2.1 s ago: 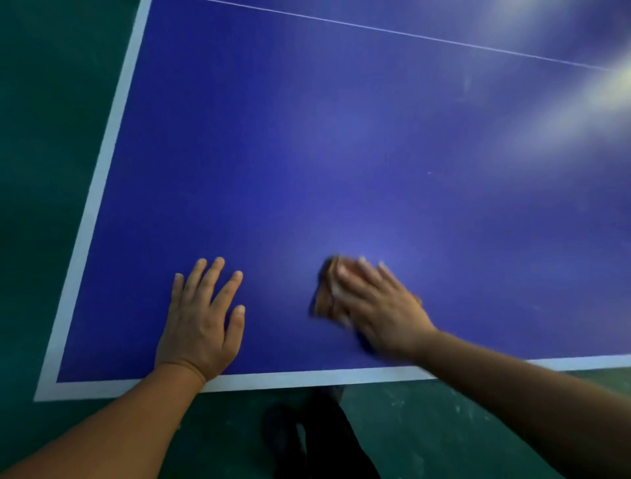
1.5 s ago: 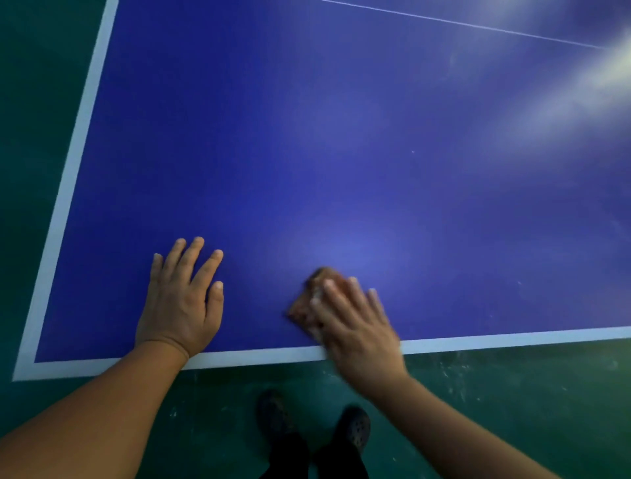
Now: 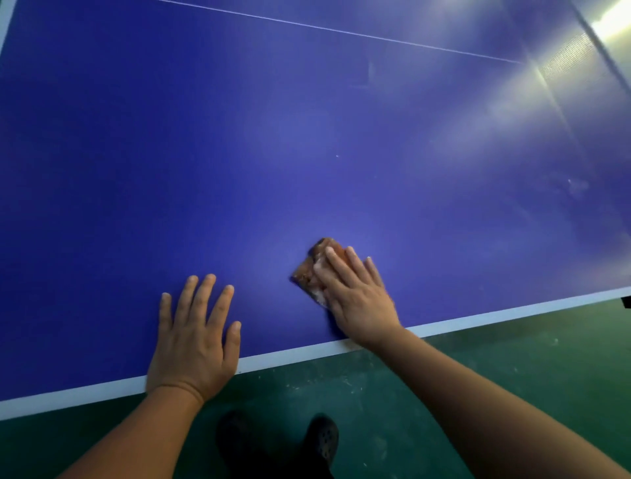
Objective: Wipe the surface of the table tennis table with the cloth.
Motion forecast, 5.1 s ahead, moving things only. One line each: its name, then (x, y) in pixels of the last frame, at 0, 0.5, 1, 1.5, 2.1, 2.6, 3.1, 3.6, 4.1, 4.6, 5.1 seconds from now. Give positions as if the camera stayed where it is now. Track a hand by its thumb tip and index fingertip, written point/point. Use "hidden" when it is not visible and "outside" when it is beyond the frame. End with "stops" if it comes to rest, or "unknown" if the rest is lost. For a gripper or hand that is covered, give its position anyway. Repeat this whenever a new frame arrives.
brown cloth: (317, 269) (256, 250) (274, 190) (308, 169) (295, 103) (285, 78) (303, 66) (133, 110) (284, 48) (305, 62) (321, 58)
left hand: (234, 323)/(223, 291) (233, 323)/(222, 292) (253, 277)/(229, 267) (251, 272)/(227, 264) (238, 233)/(213, 222) (221, 184)/(192, 172) (218, 187)/(193, 176) (218, 190)/(195, 181) (219, 186)/(196, 180) (222, 189)/(197, 181) (284, 135)/(264, 125)
right hand: (327, 292)/(318, 265) (269, 273)/(255, 250) (284, 207)/(268, 195) (316, 184)/(302, 173) (296, 116)/(285, 107) (284, 89)/(275, 81) (303, 77)/(295, 70) (143, 122)/(125, 105) (278, 56)/(275, 49) (301, 72)/(300, 62) (318, 69)/(319, 57)

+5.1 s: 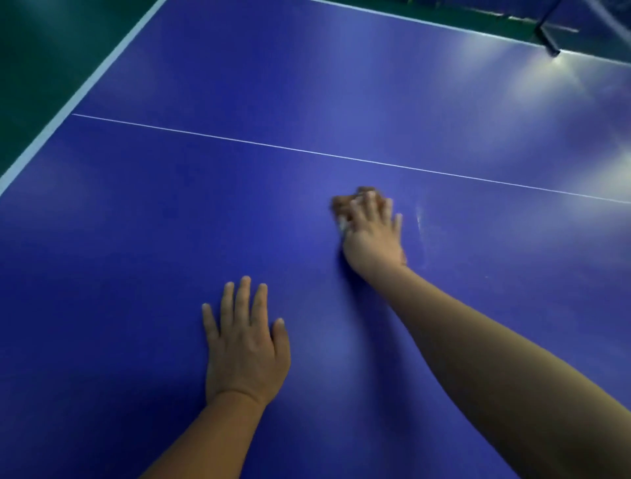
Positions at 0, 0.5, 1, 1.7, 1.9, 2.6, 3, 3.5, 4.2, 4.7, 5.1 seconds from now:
brown cloth: (353, 205) (312, 181) (403, 169) (407, 178) (444, 186) (357, 336) (422, 263) (422, 299) outside outside outside
left hand: (276, 320)/(259, 292) (280, 320)/(263, 293) (282, 319)/(263, 291) (282, 317)/(264, 292) (283, 315)/(263, 290) (282, 316)/(262, 290) (282, 315)/(261, 290) (292, 323)/(266, 286) outside outside outside
right hand: (345, 220)/(351, 202) (310, 191)/(314, 172) (394, 181)/(390, 163) (408, 190)/(406, 178) (444, 195)/(443, 182) (383, 357)/(355, 335) (428, 288)/(418, 262) (434, 326)/(421, 294) outside outside outside

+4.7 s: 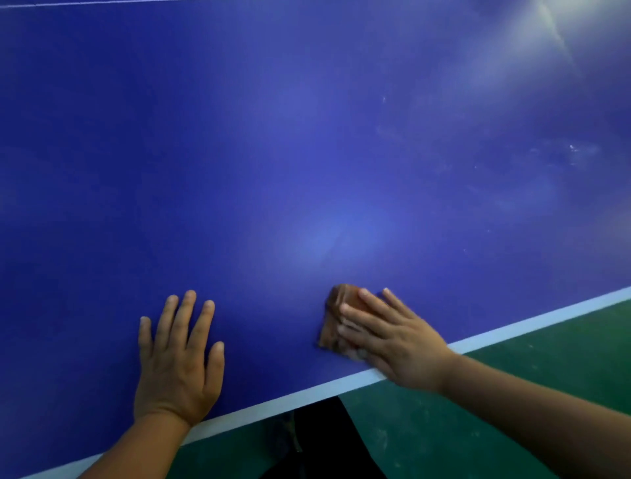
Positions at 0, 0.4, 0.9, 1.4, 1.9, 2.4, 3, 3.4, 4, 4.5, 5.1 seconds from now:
brown cloth: (341, 319) (334, 260) (454, 264) (494, 256) (532, 223) (582, 240) (423, 246) (510, 129) (436, 182) (372, 179) (394, 112)
left hand: (218, 339)/(205, 306) (216, 342)/(204, 306) (214, 341)/(204, 304) (213, 342)/(203, 308) (365, 329)/(346, 301) (364, 325)/(344, 295) (357, 325)/(333, 294) (354, 324)/(328, 294) (335, 237)/(305, 221) (332, 231)/(298, 211) (330, 231)/(301, 217)
right hand: (361, 345)/(342, 319) (331, 290)/(330, 257) (436, 278)/(453, 254) (483, 270)/(493, 249) (525, 240)/(531, 221) (572, 256)/(573, 239) (440, 271)/(420, 247) (502, 143)/(504, 127) (443, 209)/(427, 184) (385, 202)/(371, 180) (395, 134)/(384, 116)

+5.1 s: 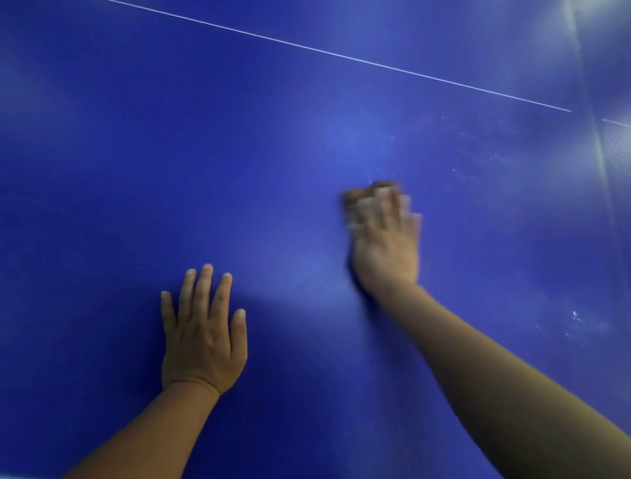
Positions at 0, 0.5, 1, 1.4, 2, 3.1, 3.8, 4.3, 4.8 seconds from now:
brown cloth: (370, 202) (369, 197) (320, 179) (452, 134) (320, 113) (394, 84) (439, 163) (424, 344) (383, 387)
left hand: (237, 309)/(221, 278) (260, 205)/(246, 180) (262, 192)/(245, 165) (262, 191)/(248, 172) (264, 194)/(251, 173) (267, 195)/(250, 177) (268, 194)/(251, 173) (269, 193)/(253, 169) (327, 364)/(332, 328)
right hand: (362, 227)/(360, 203) (370, 222)/(368, 200) (319, 203)/(317, 183) (439, 145)/(451, 132) (316, 130)/(320, 113) (393, 98)/(393, 79) (446, 178)/(436, 161) (433, 373)/(415, 342) (386, 425)/(382, 387)

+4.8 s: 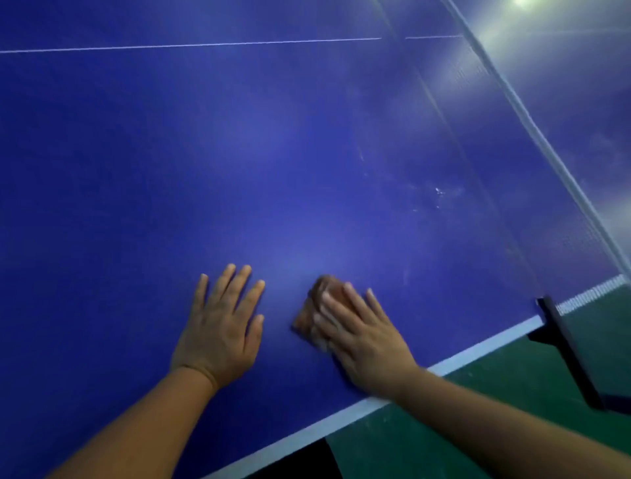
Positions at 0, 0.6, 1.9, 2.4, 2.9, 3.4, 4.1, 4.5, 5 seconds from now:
brown cloth: (318, 311) (424, 290) (373, 286) (374, 251) (342, 165) (313, 76) (359, 52) (405, 108) (473, 209)
left hand: (259, 314)/(256, 285) (263, 312)/(257, 284) (261, 311)/(255, 280) (259, 310)/(256, 284) (300, 183)/(281, 176) (311, 163)/(288, 153) (310, 164)/(287, 152) (316, 161)/(291, 146) (368, 244)/(358, 224)
right hand: (331, 338)/(318, 312) (417, 308)/(421, 286) (378, 311)/(374, 284) (387, 272)/(372, 251) (359, 176)/(340, 164) (324, 87)/(312, 72) (349, 60)/(361, 48) (394, 113)/(407, 105) (458, 216)/(475, 207)

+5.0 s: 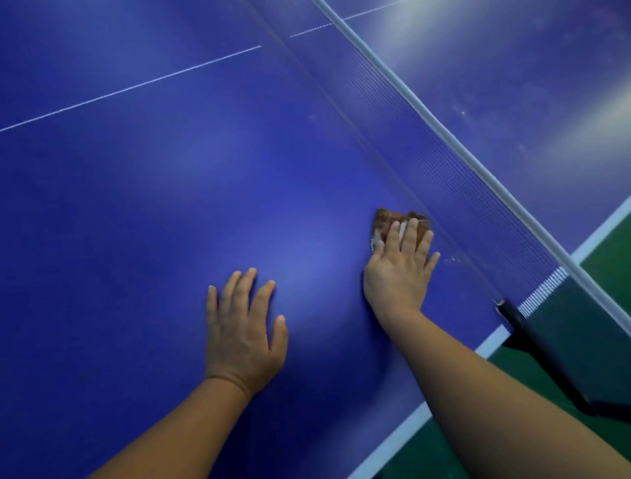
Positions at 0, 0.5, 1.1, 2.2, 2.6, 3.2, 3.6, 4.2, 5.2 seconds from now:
brown cloth: (397, 228) (474, 309) (520, 375) (443, 269) (470, 299) (499, 325) (526, 357) (412, 244) (341, 152)
left hand: (279, 317)/(267, 289) (303, 340)/(290, 312) (304, 340)/(291, 311) (303, 338)/(292, 313) (302, 339)/(292, 313) (302, 340)/(292, 313) (302, 339)/(292, 312) (301, 338)/(294, 313) (218, 242)/(188, 233)
right hand: (382, 242)/(401, 222) (456, 320)/(470, 305) (543, 402)/(528, 380) (434, 283)/(442, 273) (464, 314)/(474, 303) (503, 343)/(499, 331) (531, 379)/(524, 369) (416, 264)/(411, 240) (347, 169)/(342, 150)

